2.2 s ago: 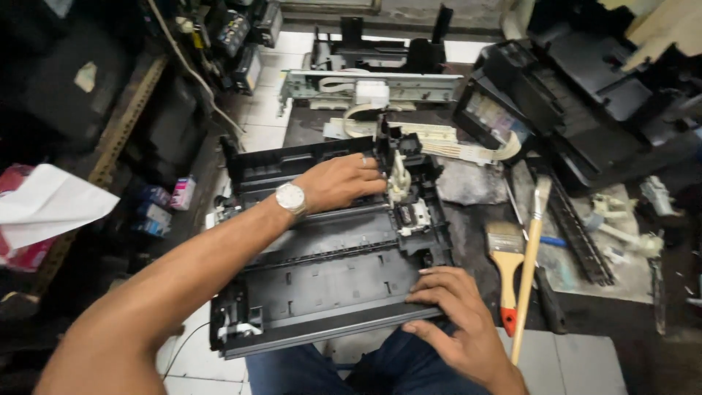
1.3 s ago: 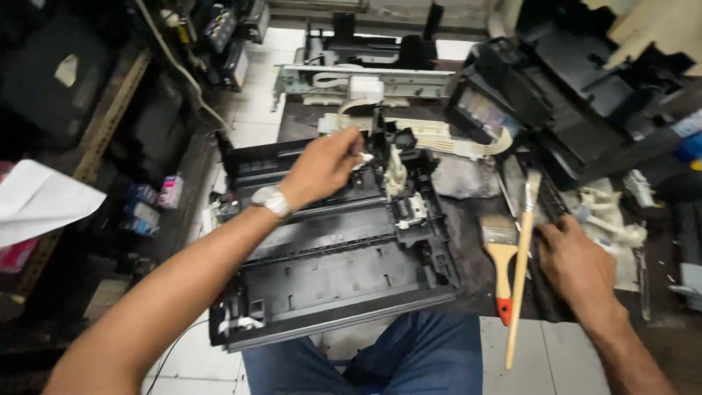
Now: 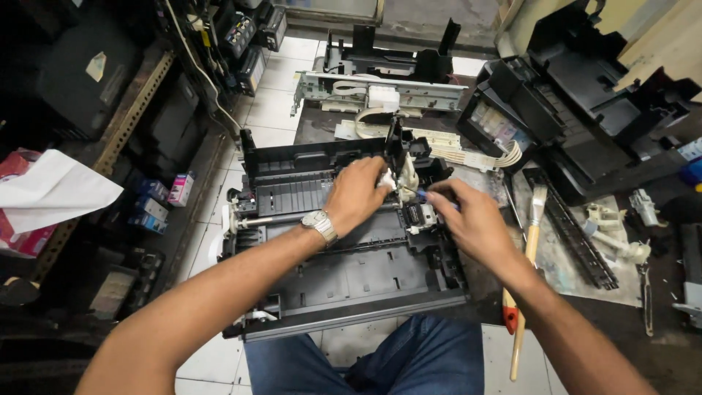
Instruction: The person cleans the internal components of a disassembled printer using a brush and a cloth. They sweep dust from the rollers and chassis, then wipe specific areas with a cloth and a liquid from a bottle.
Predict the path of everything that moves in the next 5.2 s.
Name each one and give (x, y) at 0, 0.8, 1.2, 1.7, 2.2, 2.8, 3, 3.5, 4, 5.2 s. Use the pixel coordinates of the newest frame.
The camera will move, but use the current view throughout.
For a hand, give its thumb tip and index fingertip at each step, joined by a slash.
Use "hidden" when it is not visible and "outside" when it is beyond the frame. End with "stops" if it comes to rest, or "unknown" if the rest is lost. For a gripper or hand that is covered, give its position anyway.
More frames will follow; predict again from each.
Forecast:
small blue-handled screwdriver: (429, 196) (414, 181) (408, 176) hidden hidden hidden hidden hidden hidden (402, 176)
left hand: (386, 188)/(384, 175) (386, 189)/(383, 176) (382, 183)/(384, 173) (388, 190)/(385, 179) (381, 217)/(388, 180) stops
right hand: (429, 197)/(429, 190) (403, 189)/(409, 191) (396, 183)/(402, 185) (388, 186)/(405, 193) (387, 185)/(401, 191) (388, 184)/(404, 188) (384, 182)/(399, 189) (386, 182)/(403, 189) (389, 191)/(407, 194) (388, 177)/(396, 181)

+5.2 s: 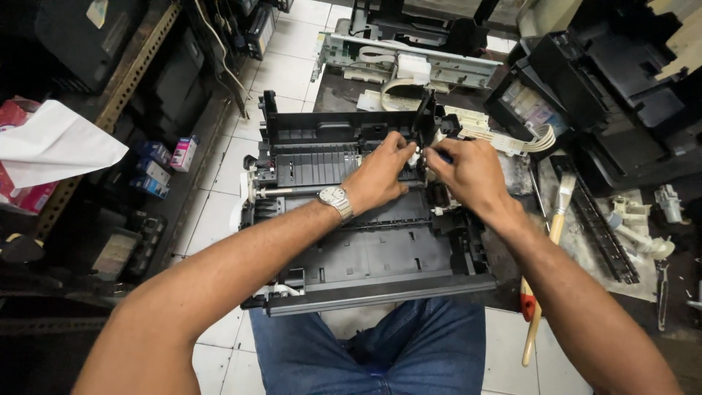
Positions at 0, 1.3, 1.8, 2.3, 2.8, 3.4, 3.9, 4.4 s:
small blue-handled screwdriver: (440, 154) hidden (507, 153) (472, 168) (466, 182) (437, 253) stops
small white tissue wad: (414, 157) (414, 174) (403, 114) (399, 121) (408, 169) hidden hidden hidden
left hand: (407, 192)/(414, 147) (409, 191)/(410, 172) (404, 121)/(406, 107) (394, 126)/(401, 112) (411, 179)/(409, 169) (405, 159)/(405, 160) (414, 145)/(409, 151) (400, 150)/(417, 139)
right hand: (420, 155)/(426, 159) (421, 160)/(437, 169) (513, 148)/(505, 158) (474, 171)/(471, 164) (466, 187)/(462, 180) (445, 264)/(442, 252) (441, 261)/(440, 254) (439, 259)/(439, 252)

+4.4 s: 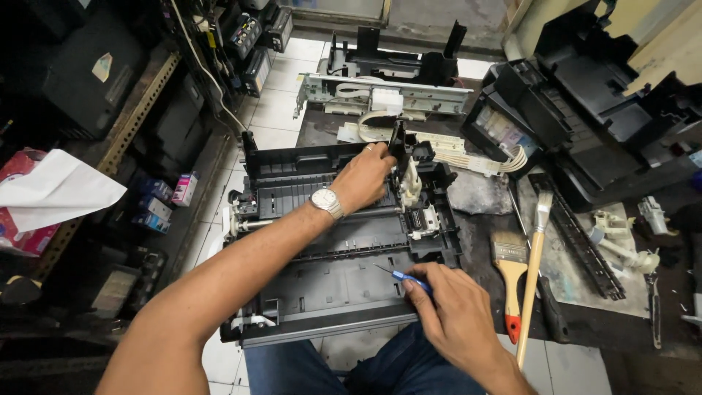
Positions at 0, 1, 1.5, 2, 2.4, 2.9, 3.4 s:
small white tissue wad: hidden hidden (392, 164) (409, 126) (358, 123) hidden hidden
left hand: (378, 176)/(395, 165) (381, 171)/(388, 175) (395, 168)/(394, 167) (405, 131)/(408, 126) (357, 126)/(358, 122) (338, 171)/(348, 168) (344, 182)/(333, 181)

